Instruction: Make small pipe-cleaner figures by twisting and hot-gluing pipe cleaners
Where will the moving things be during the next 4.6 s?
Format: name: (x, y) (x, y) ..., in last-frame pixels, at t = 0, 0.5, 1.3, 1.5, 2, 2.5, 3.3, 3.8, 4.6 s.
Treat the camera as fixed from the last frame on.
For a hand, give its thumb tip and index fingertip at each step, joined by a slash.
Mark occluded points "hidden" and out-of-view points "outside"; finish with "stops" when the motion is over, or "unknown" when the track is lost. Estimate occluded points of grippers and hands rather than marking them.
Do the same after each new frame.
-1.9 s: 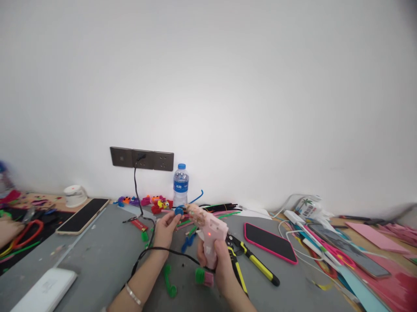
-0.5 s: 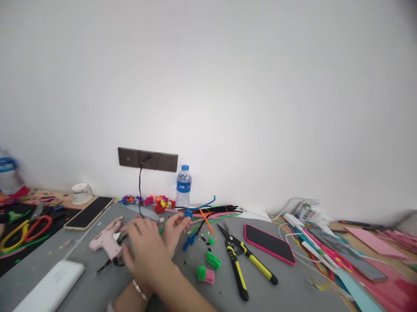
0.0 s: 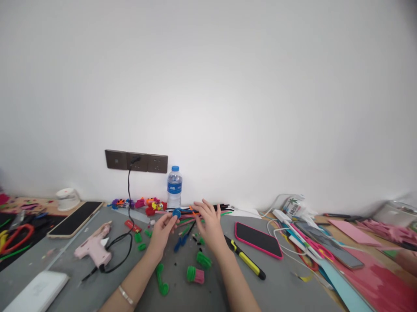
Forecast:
left hand: (178, 217)/(177, 217) (174, 214)/(171, 219) (172, 214)/(169, 222) (171, 214)/(169, 220) (172, 214)/(169, 220) (174, 215)/(171, 222) (176, 216)/(174, 224) stops
right hand: (198, 215)/(190, 209) (195, 216)/(193, 220) (191, 223)/(188, 225) (189, 225)/(187, 226) (183, 232)/(181, 231) (180, 234)/(181, 233) (178, 231)/(182, 233) (179, 223)/(183, 227) (177, 222)/(181, 227)

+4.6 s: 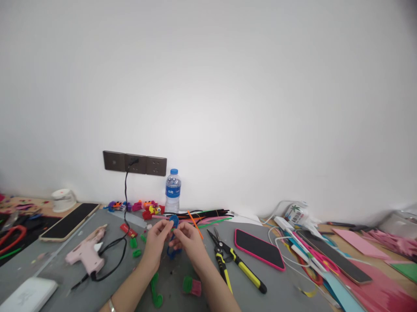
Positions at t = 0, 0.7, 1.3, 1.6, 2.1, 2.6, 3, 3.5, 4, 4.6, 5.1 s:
left hand: (174, 222)/(170, 233) (174, 223)/(170, 233) (175, 224)/(172, 233) (175, 223)/(173, 231) (173, 221)/(173, 227) (177, 225)/(174, 232) (175, 224)/(175, 225) (176, 224)/(173, 231) (174, 222)/(166, 234) (176, 223)/(169, 234) (178, 224)/(175, 232)
right hand: (174, 228)/(177, 233) (173, 228)/(178, 233) (175, 226)/(177, 229) (176, 225)/(178, 229) (179, 226)/(184, 230) (181, 231)/(186, 234) (181, 233)/(186, 236) (179, 233)/(185, 236) (176, 227)/(181, 233) (179, 224)/(182, 229) (182, 225)/(187, 231)

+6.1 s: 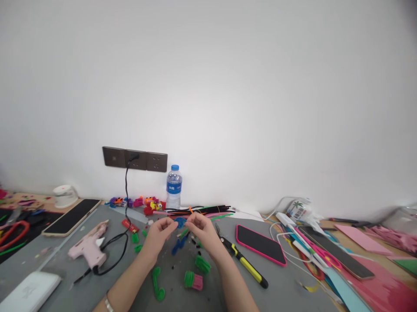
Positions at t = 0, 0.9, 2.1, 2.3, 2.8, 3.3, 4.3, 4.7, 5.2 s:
left hand: (179, 221)/(171, 231) (178, 221)/(169, 233) (179, 221)/(170, 235) (179, 221)/(170, 235) (179, 221)/(171, 234) (179, 221)/(171, 235) (176, 224)/(180, 220) stops

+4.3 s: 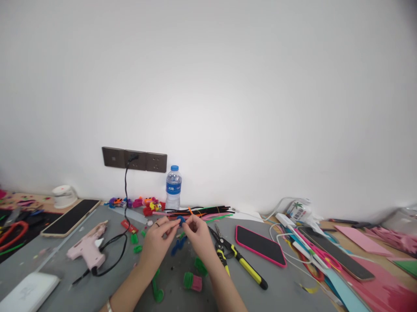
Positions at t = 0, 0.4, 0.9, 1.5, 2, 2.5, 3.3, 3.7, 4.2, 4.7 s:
left hand: (176, 225)/(180, 220) (176, 225)/(180, 220) (176, 225)/(181, 221) (176, 225)/(180, 221) (175, 225)/(177, 226) (179, 221)/(180, 225) (175, 222)/(167, 233) stops

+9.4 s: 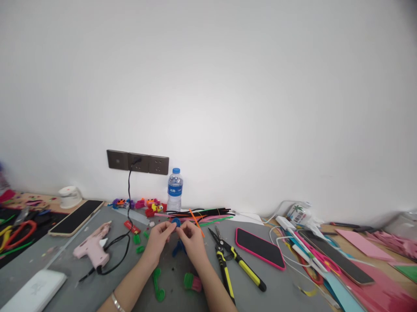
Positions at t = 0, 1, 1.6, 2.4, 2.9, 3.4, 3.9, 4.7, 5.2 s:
left hand: (176, 223)/(170, 235) (177, 223)/(170, 235) (176, 223)/(170, 235) (177, 223)/(170, 234) (176, 223)/(169, 233) (177, 223)/(171, 234) (178, 223)/(173, 234) (177, 222)/(178, 225) (179, 231)/(186, 225)

